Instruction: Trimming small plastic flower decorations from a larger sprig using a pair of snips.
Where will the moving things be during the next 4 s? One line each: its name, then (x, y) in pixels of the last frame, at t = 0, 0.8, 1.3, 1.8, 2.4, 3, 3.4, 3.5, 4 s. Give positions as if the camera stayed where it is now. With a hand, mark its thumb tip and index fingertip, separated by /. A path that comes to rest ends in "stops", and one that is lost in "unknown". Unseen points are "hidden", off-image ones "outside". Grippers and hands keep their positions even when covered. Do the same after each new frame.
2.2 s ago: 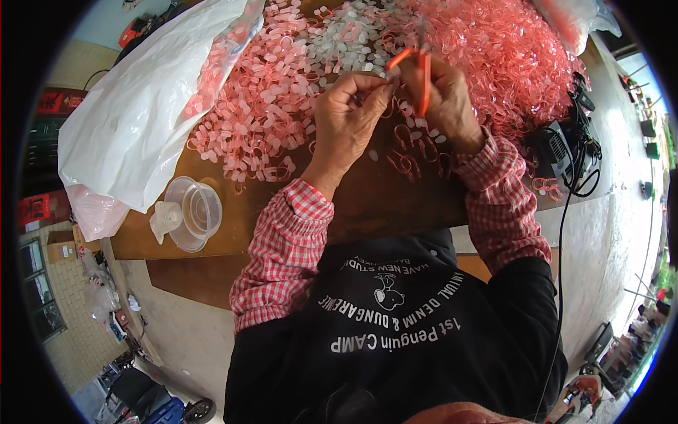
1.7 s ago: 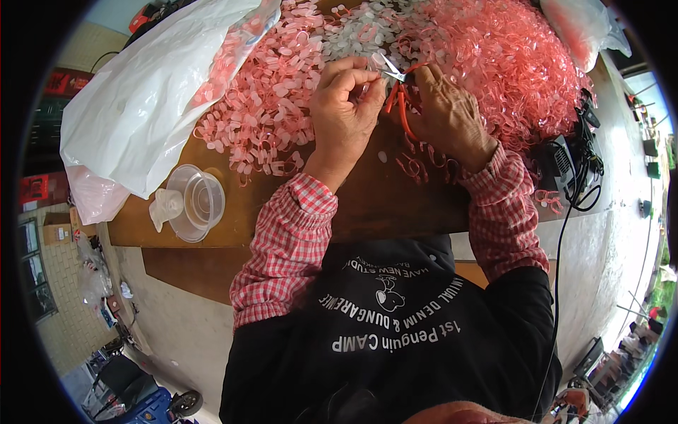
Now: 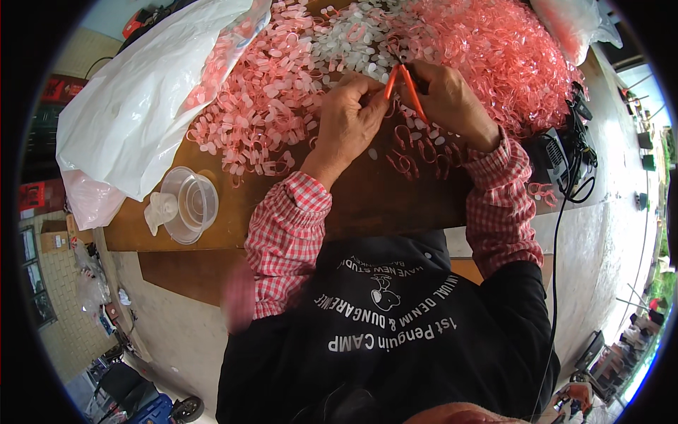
orange-handled snips: (403, 72) (438, 68) (410, 73) (414, 74) (406, 84) (406, 86) (405, 88) (405, 87) (401, 84)
small pink plastic petal sprig: hidden (380, 80) (384, 75) (362, 63) (383, 67) (380, 67) (373, 66) stops
left hand: (386, 93)/(381, 92) (363, 78)/(365, 64) (365, 75)/(367, 68) (374, 85)/(370, 76) (380, 87)/(381, 77) (374, 82)/(377, 73) (367, 76)/(370, 69) (363, 73)/(368, 66) (360, 73)/(361, 66)
right hand: (398, 85)/(400, 75) (434, 79)/(452, 77) (390, 94)/(396, 84) (409, 92)/(419, 70) (405, 104)/(416, 79) (409, 99)/(419, 82) (394, 99)/(429, 100) (397, 99)/(420, 100) (395, 97)/(411, 89)

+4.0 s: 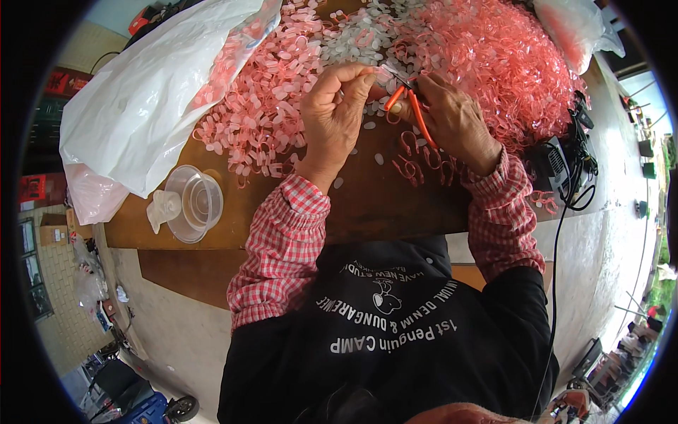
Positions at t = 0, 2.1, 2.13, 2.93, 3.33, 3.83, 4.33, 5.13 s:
orange-handled snips: (409, 91) (462, 66) (462, 66) (448, 63) (405, 87) (408, 68) (452, 59) (397, 90)
small pink plastic petal sprig: (381, 74) (359, 63) (363, 64) (402, 84) hidden hidden hidden hidden
small pink plastic petal sprig: hidden hidden hidden hidden hidden hidden (397, 85) (372, 69)
left hand: (370, 79)/(370, 72) (355, 73)/(356, 69) (354, 73)/(356, 69) (391, 97)/(390, 89) (388, 103)/(388, 94) (394, 99)/(393, 95) (383, 86)/(385, 86) (360, 74)/(366, 78)
right hand: (403, 104)/(418, 97) (436, 69)/(427, 81) (440, 65)/(429, 75) (422, 72)/(417, 69) (403, 96)/(410, 90) (399, 84)/(413, 85) (435, 70)/(456, 70) (397, 106)/(408, 81)

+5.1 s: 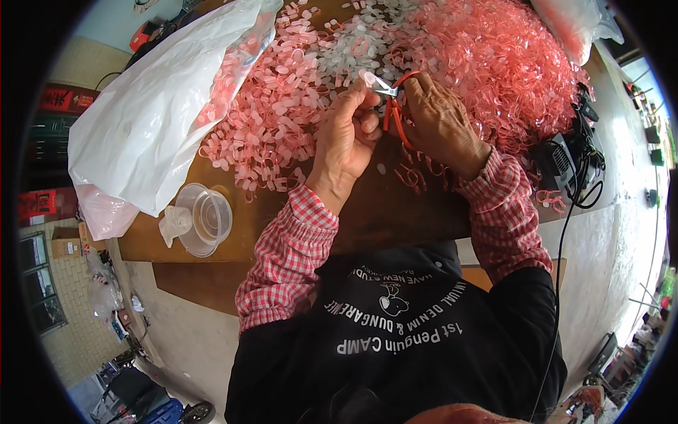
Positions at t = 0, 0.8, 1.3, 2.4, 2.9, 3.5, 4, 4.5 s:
orange-handled snips: (394, 98) (391, 101) (394, 95) (417, 68) (414, 82) (438, 67) (418, 71) (420, 77)
small pink plastic petal sprig: (368, 78) (368, 80) (368, 84) (389, 92) (389, 93) hidden hidden hidden
small pink plastic petal sprig: hidden hidden hidden hidden hidden hidden (387, 69) (397, 83)
left hand: (356, 85)/(362, 88) (357, 87)/(357, 100) (360, 89)/(361, 100) (380, 100)/(376, 97) (389, 103)/(385, 98) (337, 76)/(333, 71) (382, 81)/(377, 78) (401, 98)/(397, 96)
right hand: (396, 114)/(405, 88) (399, 106)/(410, 102) (401, 100)/(414, 95) (409, 77)/(410, 72) (400, 103)/(399, 93) (436, 76)/(458, 72) (409, 86)/(412, 78) (412, 93)/(420, 78)

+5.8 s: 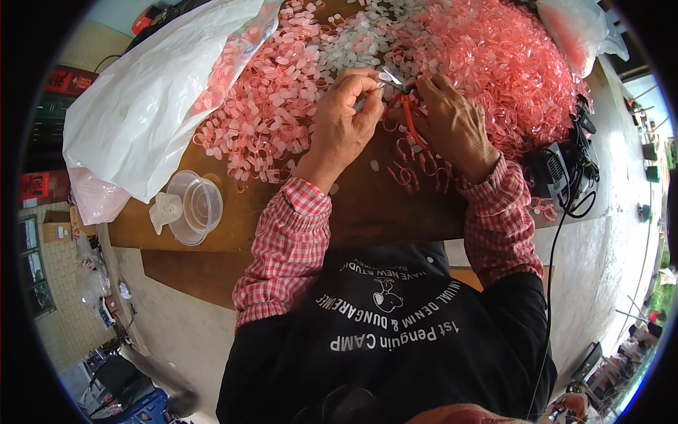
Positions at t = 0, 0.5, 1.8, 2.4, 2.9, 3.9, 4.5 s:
orange-handled snips: (406, 94) (405, 99) (399, 90) (401, 93) (400, 96) (457, 61) (432, 68)
left hand: (377, 92)/(376, 88) (369, 87)/(367, 84) (360, 80)/(362, 74) (372, 83)/(374, 78) (375, 88)/(378, 80) (408, 115)/(403, 104) (320, 56)/(310, 55)
right hand: (402, 110)/(421, 87) (398, 109)/(427, 105) (393, 111)/(410, 79) (399, 111)/(409, 86) (396, 107)/(411, 95) (437, 69)/(443, 72) (431, 80)/(447, 74)

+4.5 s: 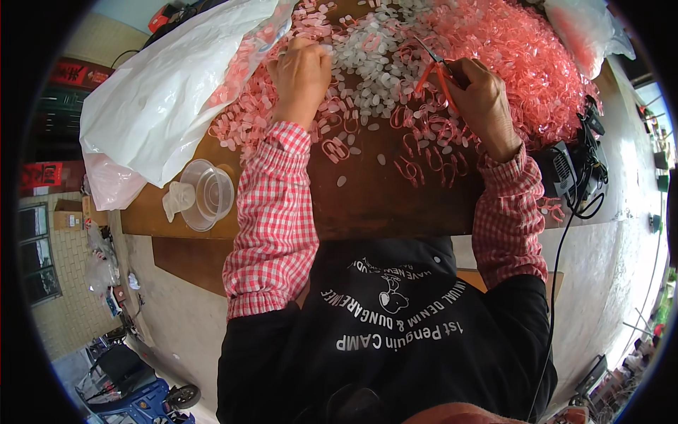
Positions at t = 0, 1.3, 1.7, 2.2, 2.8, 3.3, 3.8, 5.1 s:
orange-handled snips: (439, 67) (409, 84) (410, 88) (408, 93) (429, 75) (408, 85) (410, 83) (439, 64)
small pink plastic petal sprig: hidden (382, 69) (384, 71) (380, 73) (381, 73) (388, 76) (390, 77) (401, 90)
left hand: (331, 55)/(322, 55) (387, 85)/(383, 85) (390, 87)/(386, 85) (385, 88)/(380, 88) (380, 81)/(389, 82) (386, 85)/(391, 87) (389, 87)/(394, 94) (391, 94)/(388, 88)
right hand: (437, 78)/(453, 72) (411, 99)/(417, 75) (413, 99)/(420, 84) (403, 101)/(423, 102) (417, 94)/(436, 74) (410, 100)/(417, 73) (417, 95)/(422, 66) (411, 87)/(414, 83)

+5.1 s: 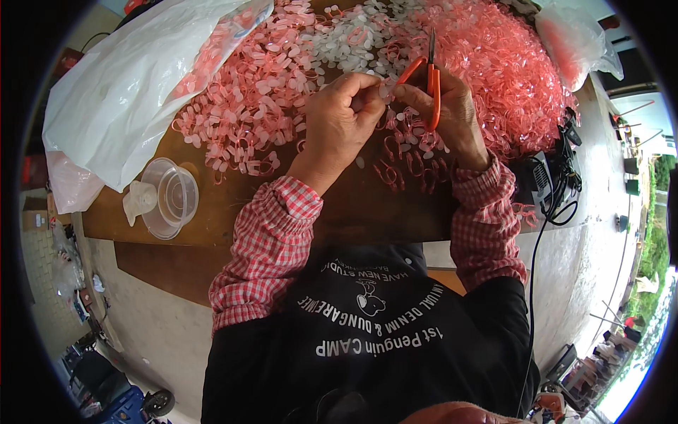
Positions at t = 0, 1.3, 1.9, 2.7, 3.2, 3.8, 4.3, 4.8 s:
orange-handled snips: (430, 67) (399, 89) (425, 79) (420, 74) (420, 75) (421, 71) (415, 77) (392, 88)
small pink plastic petal sprig: (387, 90) (381, 72) (366, 63) hidden hidden hidden hidden hidden
small pink plastic petal sprig: hidden hidden hidden hidden hidden (362, 60) (384, 78) (365, 69)
left hand: (376, 93)/(374, 86) (377, 84)/(381, 69) (371, 82)/(364, 59) (395, 118)/(393, 105) (291, 50)/(286, 54) (358, 72)/(350, 65) (379, 89)/(376, 77) (351, 74)/(356, 58)
right hand: (398, 88)/(401, 83) (381, 119)/(406, 83) (405, 93)/(412, 86) (413, 87)/(433, 83) (416, 88)/(437, 84) (413, 84)/(419, 74) (398, 91)/(404, 80) (379, 119)/(398, 77)

